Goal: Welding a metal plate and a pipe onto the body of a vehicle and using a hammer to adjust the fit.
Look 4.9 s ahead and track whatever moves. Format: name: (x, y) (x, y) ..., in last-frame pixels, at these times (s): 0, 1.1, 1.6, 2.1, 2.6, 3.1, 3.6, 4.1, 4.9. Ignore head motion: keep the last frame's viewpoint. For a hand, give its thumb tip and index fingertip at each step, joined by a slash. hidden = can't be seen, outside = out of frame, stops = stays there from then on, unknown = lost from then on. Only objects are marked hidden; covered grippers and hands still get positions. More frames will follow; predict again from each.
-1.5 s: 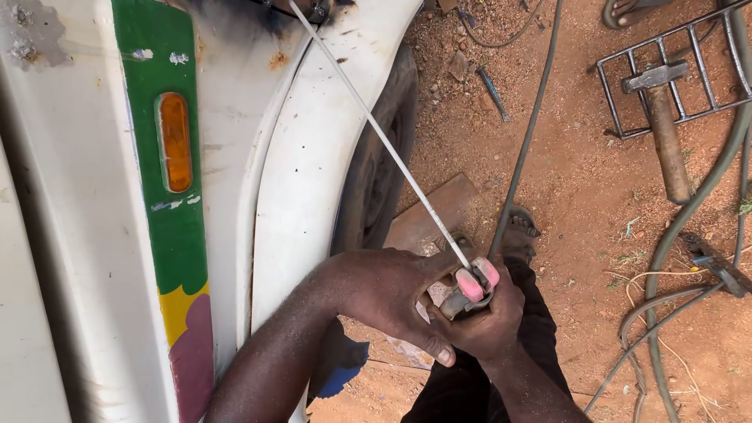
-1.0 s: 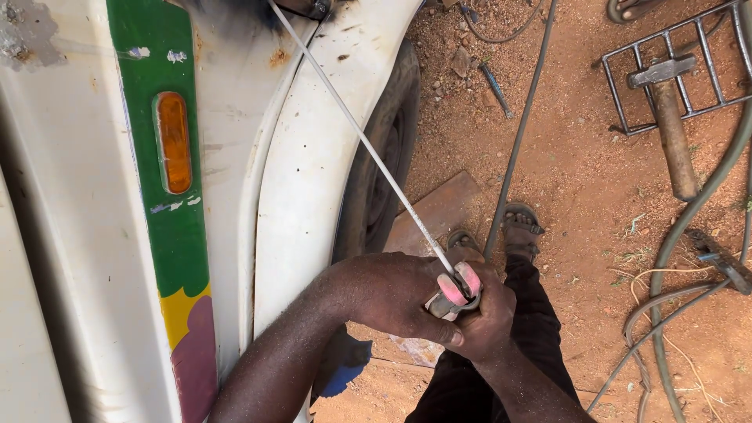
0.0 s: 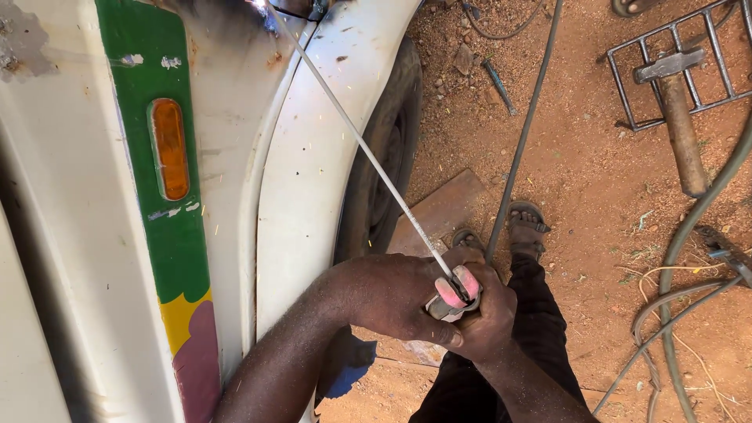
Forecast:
pink-jawed welding electrode holder with rod: (455, 294) (465, 293) (463, 292) (516, 266) (466, 292) (559, 284) (476, 277) (471, 279) (468, 285)
left hand: (456, 351)/(463, 293) (462, 350)/(468, 286) (463, 349)/(467, 296) (484, 337)/(469, 226) (474, 363)/(485, 250) (460, 366)/(479, 239) (478, 325)/(477, 228) (471, 322)/(464, 264) (469, 329)/(475, 241)
right hand: (427, 307)/(459, 267) (428, 312)/(465, 270) (428, 311)/(465, 267) (471, 289)/(497, 250) (445, 294)/(478, 259) (481, 298)/(514, 257) (436, 299)/(471, 258) (435, 296)/(469, 258) (436, 291)/(468, 263)

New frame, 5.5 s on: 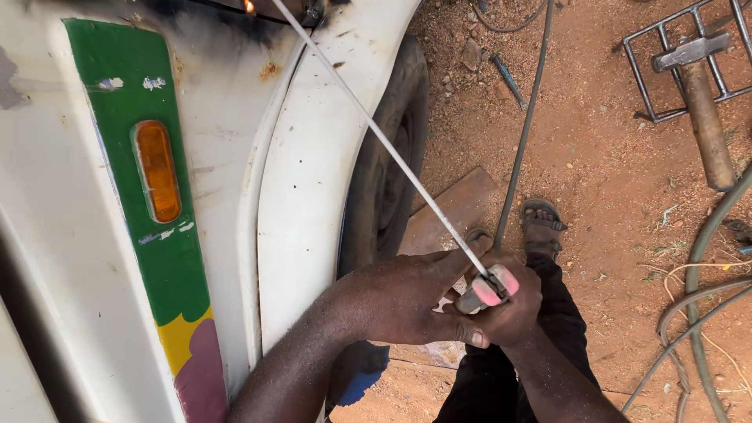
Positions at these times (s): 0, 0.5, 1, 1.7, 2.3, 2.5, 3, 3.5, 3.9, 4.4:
pink-jawed welding electrode holder with rod: (489, 290) (476, 283) (535, 232) (519, 292) (480, 286) (480, 291) (477, 283) (491, 269) (520, 263) (500, 253)
left hand: (483, 345)/(477, 246) (478, 328)/(476, 239) (492, 327)/(469, 219) (470, 376)/(476, 245) (474, 338)/(475, 256) (475, 344)/(485, 243) (473, 333)/(481, 245) (477, 333)/(470, 247) (478, 336)/(474, 236) (482, 322)/(465, 228)
right hand: (449, 297)/(480, 270) (437, 303)/(472, 261) (497, 292)/(494, 254) (466, 315)/(496, 267) (439, 320)/(465, 265) (441, 326)/(464, 273) (437, 307)/(466, 264) (447, 304)/(472, 273) (465, 304)/(481, 261) (451, 288)/(479, 234)

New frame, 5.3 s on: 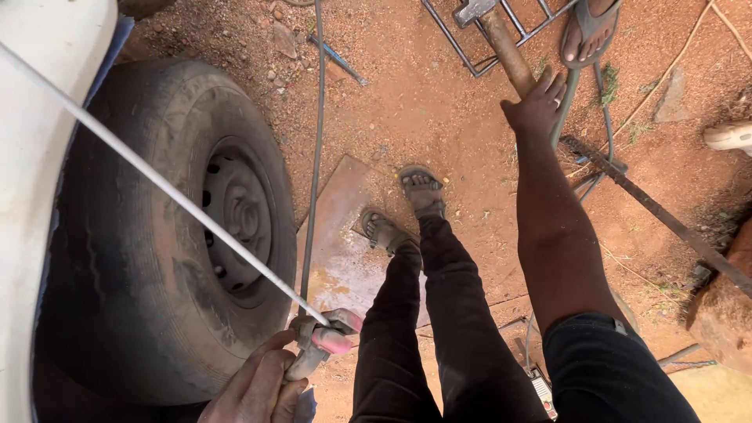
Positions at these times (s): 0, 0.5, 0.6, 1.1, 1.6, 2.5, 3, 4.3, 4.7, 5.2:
pink-jawed welding electrode holder with rod: (322, 341) (335, 298) (372, 303) (383, 284) (389, 335) hidden hidden (403, 236) (388, 228) (393, 316)
wooden-handled hammer: (503, 49) (468, 215) (478, 298) outside outside (167, 405) (156, 397) (433, 168) (359, 117) (359, 117)
left hand: (300, 367)/(288, 357) (313, 345)/(301, 336) (336, 343)/(329, 335) (352, 308)/(346, 302) (360, 354)/(334, 308) (342, 365)/(325, 332) (367, 357)/(352, 328) (391, 275)/(383, 262) (380, 281)/(372, 265) (378, 397)/(368, 356)
right hand: (504, 102)/(556, 65) (456, 261)/(468, 250) (465, 319)/(479, 308) outside outside outside/(164, 396) (109, 417)/(126, 383) (441, 182)/(441, 183) (383, 290)/(371, 219) (367, 379)/(383, 291)

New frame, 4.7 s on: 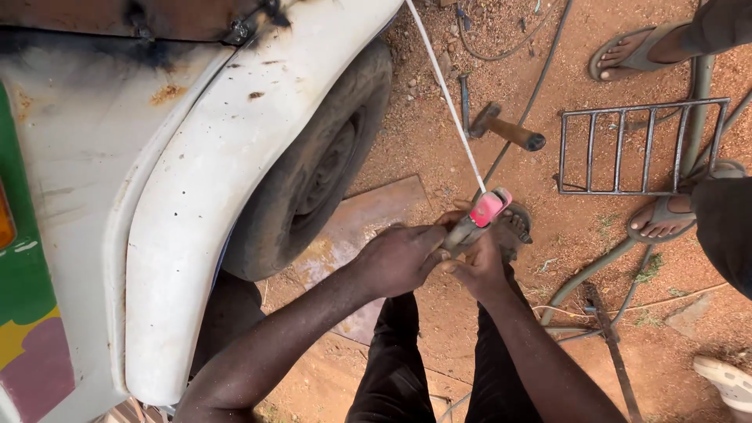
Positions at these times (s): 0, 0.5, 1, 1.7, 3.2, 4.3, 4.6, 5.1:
pink-jawed welding electrode holder with rod: (479, 219) (471, 290) (464, 276) (460, 275) (463, 273) (460, 269) stops
left hand: (447, 256)/(443, 239) (445, 346)/(428, 310) (444, 334)/(432, 296) (442, 331)/(410, 308) (441, 325)/(400, 313) (441, 324)/(393, 315) stops
right hand: (449, 264)/(462, 202) (418, 326)/(465, 266) (412, 319)/(453, 262) (412, 316)/(456, 255) (411, 315)/(456, 250) stops

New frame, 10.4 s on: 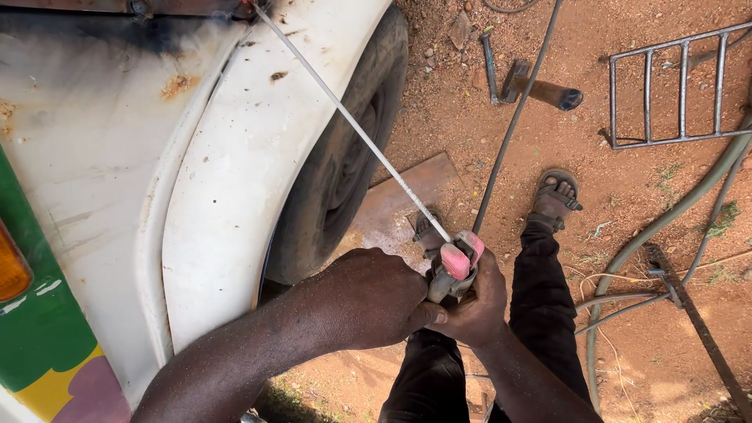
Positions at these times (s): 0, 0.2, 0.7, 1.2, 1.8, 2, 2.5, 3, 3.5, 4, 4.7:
pink-jawed welding electrode holder with rod: (455, 266) (454, 265) (450, 263) (452, 266) (458, 266) (458, 267) (456, 272) (452, 269) (452, 265) (453, 268) (473, 278)
right hand: (413, 320)/(455, 241) (412, 319)/(456, 240) (411, 316)/(456, 239) (410, 318)/(456, 240) (413, 319)/(456, 242) (415, 325)/(454, 244) (416, 325)/(457, 243) (410, 319)/(455, 237) (411, 315)/(456, 239) (409, 311)/(454, 237) (456, 296)/(454, 234)

